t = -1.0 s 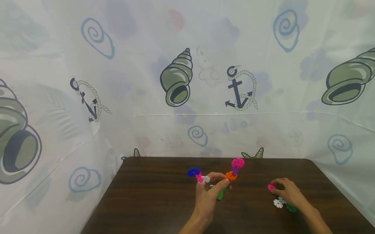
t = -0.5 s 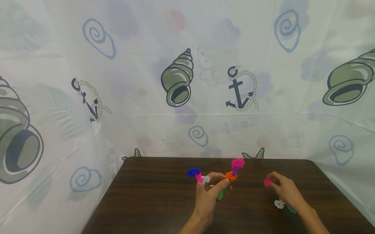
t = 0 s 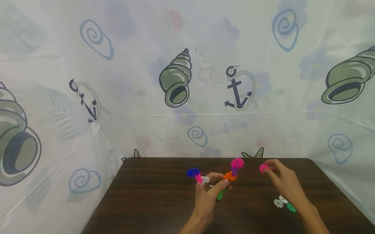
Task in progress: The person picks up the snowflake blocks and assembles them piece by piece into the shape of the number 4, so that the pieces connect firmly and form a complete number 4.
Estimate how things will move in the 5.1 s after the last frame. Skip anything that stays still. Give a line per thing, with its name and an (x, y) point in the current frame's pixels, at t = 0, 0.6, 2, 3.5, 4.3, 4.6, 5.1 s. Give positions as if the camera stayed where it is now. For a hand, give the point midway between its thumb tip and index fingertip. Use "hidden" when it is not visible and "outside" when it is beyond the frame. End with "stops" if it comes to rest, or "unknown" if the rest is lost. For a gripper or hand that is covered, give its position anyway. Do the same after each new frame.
pink snowflake block: (264, 168) (264, 163) (240, 179) stops
right hand: (259, 166) (259, 161) (237, 174) (240, 171) (302, 172) (301, 192) (286, 205)

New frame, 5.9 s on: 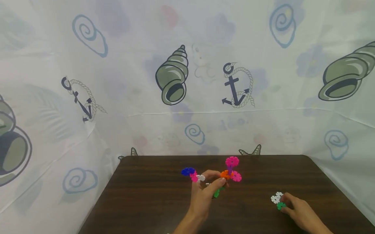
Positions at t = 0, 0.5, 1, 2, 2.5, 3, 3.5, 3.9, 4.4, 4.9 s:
multicolored snowflake block assembly: (214, 175) (214, 174) (214, 174) (212, 174) (214, 175) (215, 175) (215, 175) (215, 175) (213, 174) (219, 167)
pink snowflake block: (236, 176) (235, 174) (236, 174) (235, 174) (235, 176) (236, 177) (236, 177) (235, 177) (230, 180) (225, 182)
green snowflake block: (281, 206) (272, 188) (267, 172) (252, 174) (248, 177) (247, 177) (246, 179) (244, 178) (238, 182) (225, 187)
left hand: (220, 177) (220, 175) (220, 175) (218, 176) (219, 177) (221, 177) (221, 178) (221, 177) (214, 177) (215, 172)
right hand: (273, 205) (265, 188) (262, 171) (249, 172) (245, 175) (243, 177) (242, 179) (240, 179) (232, 184) (217, 190)

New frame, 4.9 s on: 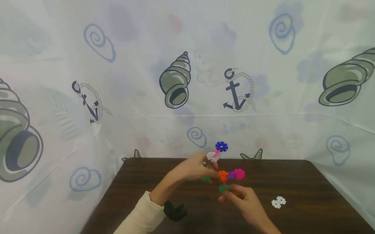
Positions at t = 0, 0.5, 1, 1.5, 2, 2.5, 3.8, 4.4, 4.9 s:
multicolored snowflake block assembly: (219, 168) (223, 169) (221, 166) (219, 165) (217, 165) (212, 163) (215, 168) stops
pink snowflake block: (224, 183) (225, 182) (226, 182) (224, 179) (222, 179) (218, 176) (219, 182) stops
green snowflake block: (224, 189) (223, 187) (224, 186) (223, 183) (222, 183) (218, 180) (219, 186) stops
white snowflake block: (281, 200) (281, 200) (281, 200) (281, 200) (281, 200) (281, 200) (278, 195) (267, 184) (261, 179)
left hand: (214, 172) (219, 165) (195, 144) (214, 176) (214, 174) (209, 171) (210, 176) stops
right hand: (217, 191) (215, 189) (217, 188) (216, 187) (218, 187) (278, 179) (271, 193) (260, 181) (256, 177)

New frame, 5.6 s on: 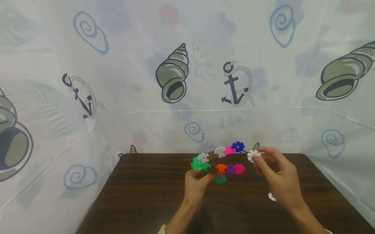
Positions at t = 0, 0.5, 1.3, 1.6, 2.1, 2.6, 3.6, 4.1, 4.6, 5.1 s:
white snowflake block: (254, 156) (231, 160) (223, 163) (219, 160) stops
right hand: (249, 155) (227, 158) (221, 165) (219, 165) (216, 167) (221, 167) (314, 175) (303, 193) (285, 194) (268, 194)

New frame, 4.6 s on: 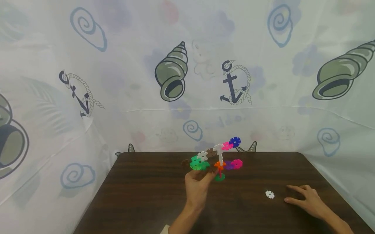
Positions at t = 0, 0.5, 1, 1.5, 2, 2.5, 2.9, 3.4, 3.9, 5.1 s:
white snowflake block: (221, 158) (219, 158) (220, 159) (223, 160) (224, 162) (224, 162) stops
white snowflake block: (270, 194) (270, 194) (265, 192) (260, 159) (241, 155) (232, 156) (227, 154) (225, 155) stops
right hand: (283, 191) (266, 191) (260, 191) (256, 160) (238, 157) (230, 158) (226, 156) (224, 156) stops

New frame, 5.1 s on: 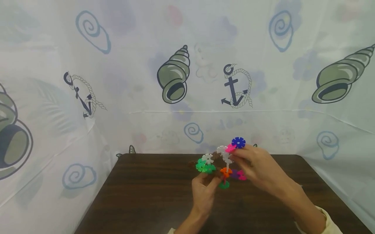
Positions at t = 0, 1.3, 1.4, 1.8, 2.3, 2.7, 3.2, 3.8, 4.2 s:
multicolored snowflake block assembly: (220, 163) (217, 162) (217, 162) (219, 162) (218, 164) (219, 170) (214, 173) (212, 174) (212, 175)
pink snowflake block: (225, 179) (222, 178) (222, 178) (225, 179) (224, 181) (225, 186) (220, 188) (218, 190) (217, 191)
green snowflake block: (224, 185) (221, 184) (221, 183) (224, 184) (224, 186) (225, 194) (220, 196) (218, 197) (218, 198)
white snowflake block: (227, 166) (224, 165) (224, 165) (227, 166) (224, 166) (224, 171) (219, 174) (217, 175) (216, 176)
white snowflake block: (227, 157) (224, 156) (225, 156) (227, 157) (224, 158) (224, 163) (219, 165) (216, 167) (216, 168)
left hand: (217, 174) (215, 173) (215, 173) (217, 175) (216, 176) (217, 180) (213, 183) (211, 184) (210, 185)
right hand: (225, 159) (223, 156) (225, 153) (227, 140) (229, 142) (228, 146) (224, 149) (220, 151) (220, 153)

